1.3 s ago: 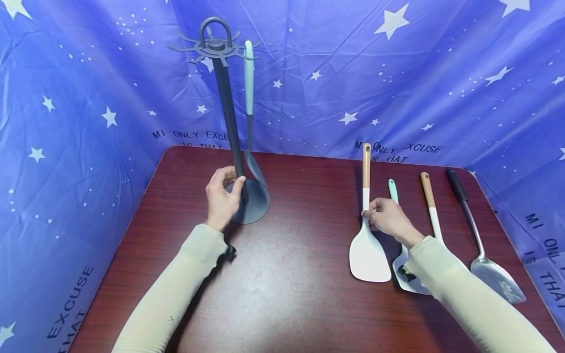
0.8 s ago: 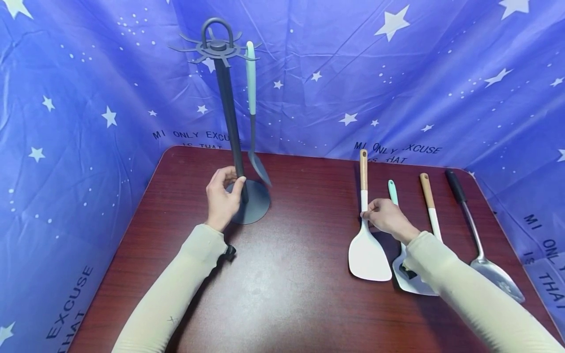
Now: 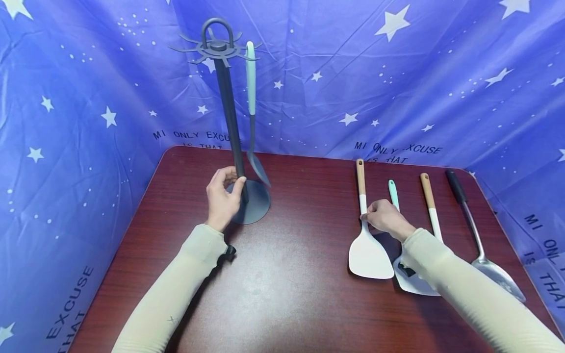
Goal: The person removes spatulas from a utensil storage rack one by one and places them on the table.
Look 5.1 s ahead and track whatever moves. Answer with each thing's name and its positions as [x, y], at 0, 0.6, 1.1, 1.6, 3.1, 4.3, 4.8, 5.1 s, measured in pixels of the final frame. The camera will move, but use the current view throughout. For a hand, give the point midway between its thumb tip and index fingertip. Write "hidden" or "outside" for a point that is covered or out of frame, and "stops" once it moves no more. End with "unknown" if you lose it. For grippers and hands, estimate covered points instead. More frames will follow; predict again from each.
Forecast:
right hand: [373, 220] [373, 220] [373, 221] [370, 215] [287, 163] [251, 143] [256, 147] [258, 151]

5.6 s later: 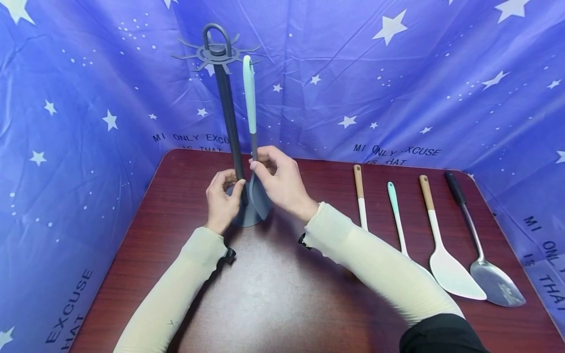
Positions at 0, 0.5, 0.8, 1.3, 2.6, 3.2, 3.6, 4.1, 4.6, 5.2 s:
gray spatula with mint green handle: [253, 144] [254, 144] [256, 145] [275, 145] [322, 165] [325, 183] [326, 196] [324, 208] [326, 213] [326, 216]
right hand: [259, 160] [259, 160] [262, 161] [278, 161] [324, 178] [330, 194] [334, 203] [332, 213] [335, 214] [335, 218]

